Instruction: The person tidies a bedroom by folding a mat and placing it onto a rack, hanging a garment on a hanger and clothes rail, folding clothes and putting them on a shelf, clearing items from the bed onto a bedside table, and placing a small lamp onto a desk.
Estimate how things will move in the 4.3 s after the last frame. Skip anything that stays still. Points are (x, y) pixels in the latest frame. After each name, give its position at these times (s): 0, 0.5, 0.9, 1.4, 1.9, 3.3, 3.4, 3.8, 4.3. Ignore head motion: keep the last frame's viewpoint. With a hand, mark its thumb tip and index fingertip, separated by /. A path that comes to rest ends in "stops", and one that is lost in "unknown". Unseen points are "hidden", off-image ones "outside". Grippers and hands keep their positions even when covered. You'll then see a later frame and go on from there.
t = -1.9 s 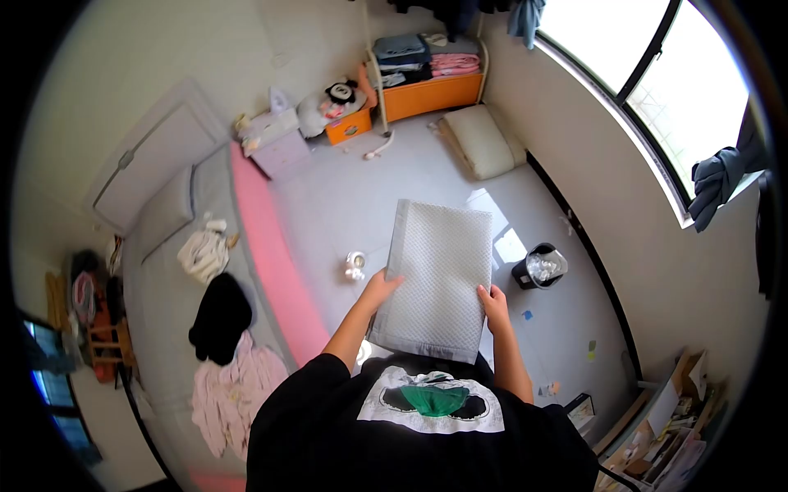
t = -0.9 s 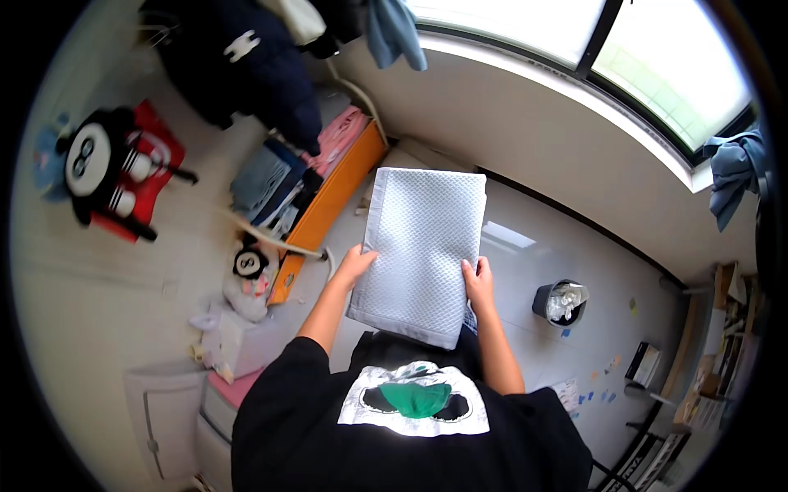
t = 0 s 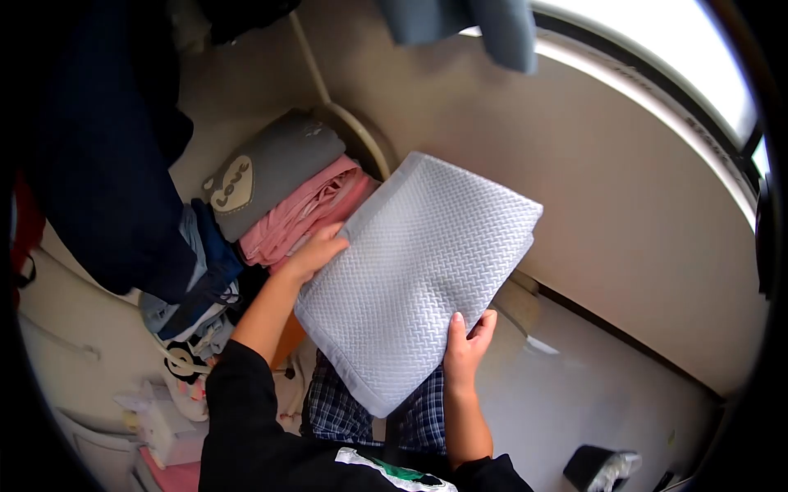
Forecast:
folded gray woven mat: (416, 273) (321, 178) (289, 144) (287, 155) (282, 158) (204, 219) (204, 219) (204, 219) hidden
left hand: (347, 242)/(359, 233) (251, 127)/(253, 122) (239, 121)/(239, 118) (249, 131)/(251, 124) (259, 207)/(247, 170) unknown
right hand: (456, 315)/(467, 312) (361, 227)/(380, 215) (300, 169)/(318, 167) (271, 185)/(283, 181) (346, 142)/(371, 110) outside outside unknown

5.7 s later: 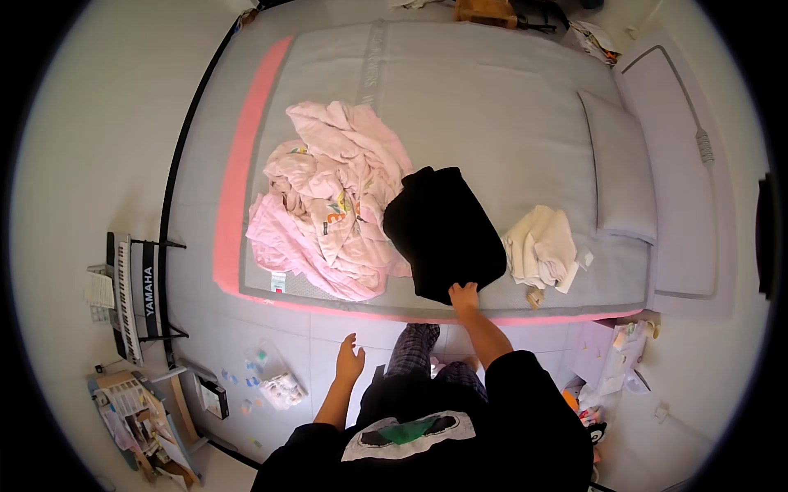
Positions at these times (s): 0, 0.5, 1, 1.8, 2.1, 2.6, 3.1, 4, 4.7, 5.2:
black garment: (443, 234) (462, 280) (460, 243) (445, 256) (451, 259) (518, 370) outside outside outside outside
left hand: (363, 348)/(353, 332) (394, 259)/(412, 267) (430, 266)/(445, 262) (403, 302)/(417, 254) (394, 316)/(415, 282) (507, 459)/(555, 412) outside outside outside outside
right hand: (457, 296)/(453, 286) (475, 354)/(464, 339) (477, 398)/(476, 384) (516, 315)/(528, 268) (526, 324)/(541, 283) (593, 447)/(601, 405) outside outside unknown

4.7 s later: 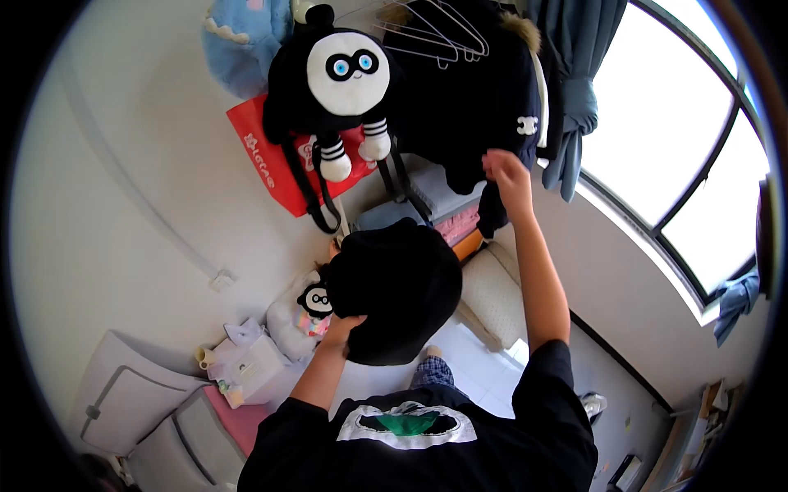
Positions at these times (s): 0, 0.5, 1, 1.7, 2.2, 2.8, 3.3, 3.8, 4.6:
black garment: (394, 289) (404, 234) (418, 236) (461, 350) (482, 376) (472, 373) (489, 366) (465, 344) (488, 337)
pink clothes hanger: (446, 31) (438, 20) (478, 29) (563, 214) (536, 327) (531, 364) (500, 334) (512, 376) (484, 413)
left hand: (365, 317)/(363, 292) (401, 261)/(374, 238) (423, 265)/(389, 247) (449, 382)/(416, 347) (458, 409)/(429, 375) (439, 375)/(417, 354) (472, 374)/(457, 365) (448, 362)/(429, 363) (489, 360)/(452, 336)
right hand: (493, 164)/(488, 155) (438, 18)/(445, 18) (481, 21)/(477, 25) (558, 192)/(551, 189) (517, 306)/(504, 310) (526, 368)/(512, 355) (504, 324)/(497, 322) (520, 359)/(512, 364) (494, 319)/(500, 287)

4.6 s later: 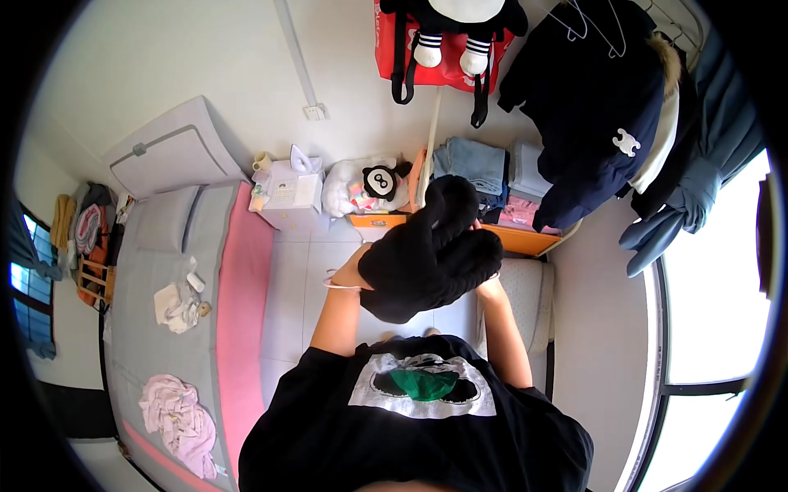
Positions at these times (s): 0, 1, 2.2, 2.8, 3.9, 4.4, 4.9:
black garment: (428, 252) (414, 218) (408, 271) (375, 224) (340, 261) (418, 250) (450, 272)
pink clothes hanger: (351, 288) (426, 249) (454, 283) (444, 292) (466, 198) (437, 192) (481, 177)
left hand: (408, 267)/(405, 225) (419, 350)/(418, 324) (386, 247)/(398, 241) (338, 182)/(361, 172) (220, 284)/(237, 255) (359, 261)/(335, 237) (424, 239)/(429, 230)
right hand: (451, 250)/(472, 218) (455, 196)/(467, 182) (458, 225)/(454, 213) (445, 243)/(432, 238) (473, 170)/(464, 164) (408, 164)/(397, 154) (478, 163)/(467, 166)

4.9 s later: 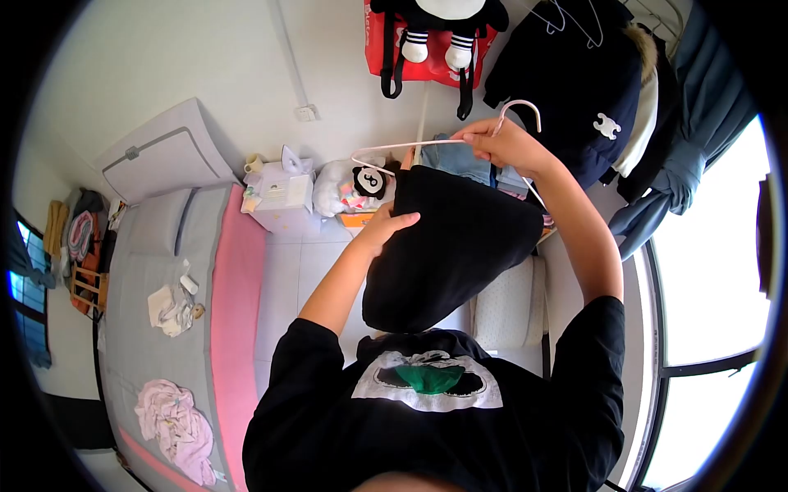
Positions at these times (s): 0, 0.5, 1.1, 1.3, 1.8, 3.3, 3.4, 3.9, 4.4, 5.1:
black garment: (443, 246) (439, 239) (446, 218) (460, 217) (471, 273) (531, 163) (534, 151) (544, 76) (529, 69) (488, 92)
pink clothes hanger: (468, 154) (483, 164) (480, 162) (497, 161) (496, 207) (570, 96) (570, 88) outside outside (543, 5)
light blue clothes hanger: (550, 15) (550, 15) (550, 15) (550, 15) (550, 15) outside outside outside outside outside
left hand: (417, 217)/(421, 210) (399, 188)/(420, 182) (385, 191)/(379, 179) (385, 192)/(376, 169) (472, 222)/(468, 225) (554, 33)/(545, 19) (545, 24)/(536, 21) (541, 18)/(534, 17) (524, 23)/(521, 12) (494, 97)/(490, 76)
right hand: (465, 140)/(455, 145) (488, 159)/(472, 160) (470, 147)/(459, 144) (488, 148)/(474, 141) (486, 211)/(484, 199) (580, 72)/(569, 73) (580, 64)/(569, 66) outside outside (499, 128)/(497, 119)

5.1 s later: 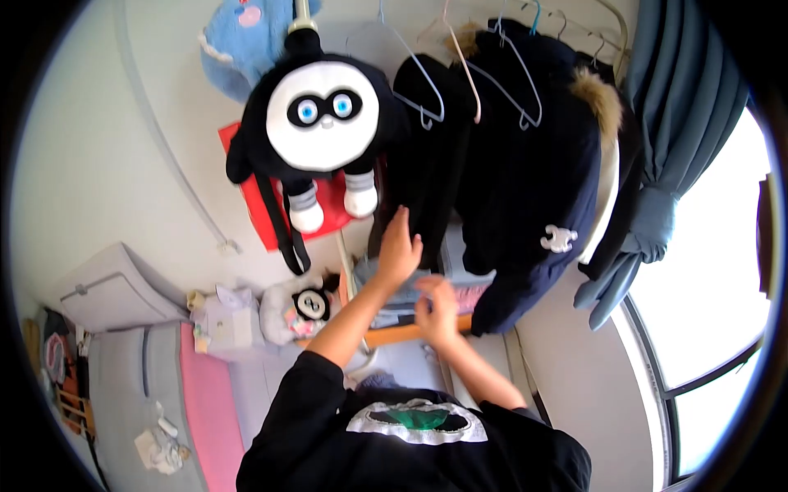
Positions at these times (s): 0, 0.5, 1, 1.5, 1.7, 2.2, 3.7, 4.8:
folded cream clothes: (159, 450) (159, 450) (159, 450) (159, 450) (159, 450) (159, 450) (163, 461) (144, 405)
left hand: (416, 236)/(404, 209) (401, 411)/(403, 405) (298, 476)/(305, 473) outside outside (150, 476)/(145, 478) (156, 470)/(155, 472) (120, 403)/(115, 388)
right hand: (426, 297)/(420, 289) (418, 429)/(413, 424) (332, 474)/(332, 472) outside outside (140, 449)/(141, 447) (155, 450)/(164, 455) (153, 406)/(159, 411)

